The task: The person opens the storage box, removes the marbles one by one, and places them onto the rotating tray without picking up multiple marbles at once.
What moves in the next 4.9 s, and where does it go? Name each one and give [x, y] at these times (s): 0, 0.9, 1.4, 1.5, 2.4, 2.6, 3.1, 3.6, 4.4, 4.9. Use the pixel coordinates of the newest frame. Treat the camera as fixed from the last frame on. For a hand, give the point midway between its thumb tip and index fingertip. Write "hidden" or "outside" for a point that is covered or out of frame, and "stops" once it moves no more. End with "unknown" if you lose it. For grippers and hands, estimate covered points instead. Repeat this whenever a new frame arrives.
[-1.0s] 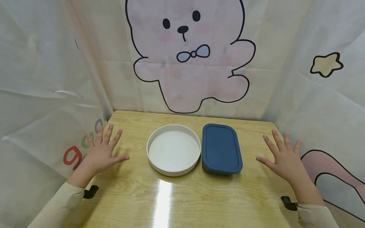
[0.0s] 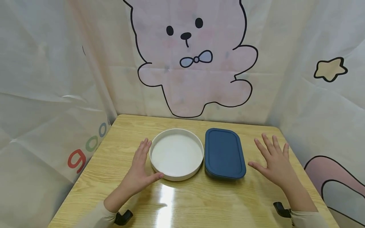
left hand: [159, 159] [198, 176] [212, 181] [213, 181] [213, 174] [213, 171] [213, 167] stops
right hand: [255, 153] [251, 154] [248, 157] [248, 157] [238, 164] [236, 166] [230, 170] [227, 174] stops

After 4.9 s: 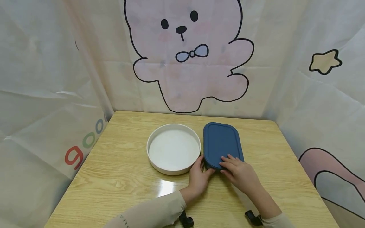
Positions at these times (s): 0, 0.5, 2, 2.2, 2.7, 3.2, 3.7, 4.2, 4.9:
dark blue box lid: [223, 146] [223, 145] [236, 136] [239, 135] [251, 132] [268, 131] [278, 134] [280, 140] [276, 149]
left hand: [213, 162] [212, 160] [208, 166] [207, 167] [203, 165] [188, 160] [169, 155] [156, 154] [150, 156]
right hand: [223, 169] [223, 166] [259, 148] [265, 147] [280, 146] [298, 150] [304, 155] [303, 162] [297, 167]

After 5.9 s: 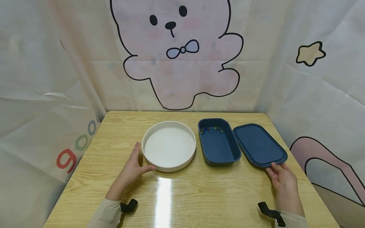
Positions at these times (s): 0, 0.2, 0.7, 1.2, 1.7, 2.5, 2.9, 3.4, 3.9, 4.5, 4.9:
right hand: [279, 161] [278, 162] [277, 165] [279, 161] [265, 147] [239, 122] [222, 116] [211, 116] [206, 122] [206, 130] [206, 132]

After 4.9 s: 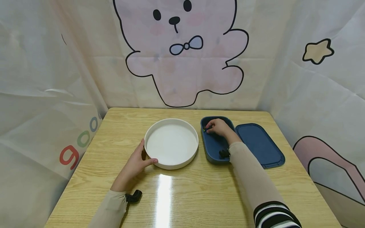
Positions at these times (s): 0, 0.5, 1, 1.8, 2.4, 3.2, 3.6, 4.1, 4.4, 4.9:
blue marble: [205, 130] [205, 130] [207, 121] [192, 114] [171, 117] [165, 134] stops
right hand: [209, 130] [209, 130] [210, 120] [194, 114] [173, 118] [166, 127] [172, 119] [189, 113] [198, 113] [206, 119]

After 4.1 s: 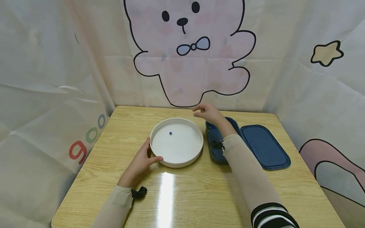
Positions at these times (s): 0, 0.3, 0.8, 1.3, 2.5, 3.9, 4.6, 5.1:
yellow marble: [210, 129] [210, 129] [210, 129] [210, 129] [210, 124] [183, 112] [172, 124] [175, 130]
right hand: [195, 113] [204, 113] [211, 120] [211, 128] [212, 124] [184, 113] [174, 124] [174, 125]

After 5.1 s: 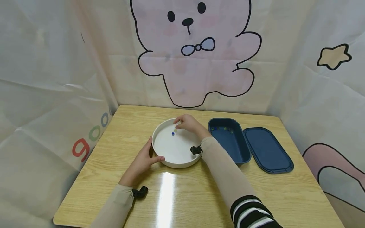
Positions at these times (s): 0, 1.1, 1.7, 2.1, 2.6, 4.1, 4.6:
reddish marble: hidden hidden hidden hidden [217, 128] [215, 119] [206, 116]
right hand: [177, 126] [208, 113] [220, 117] [220, 121] [220, 125] [217, 118] [207, 116]

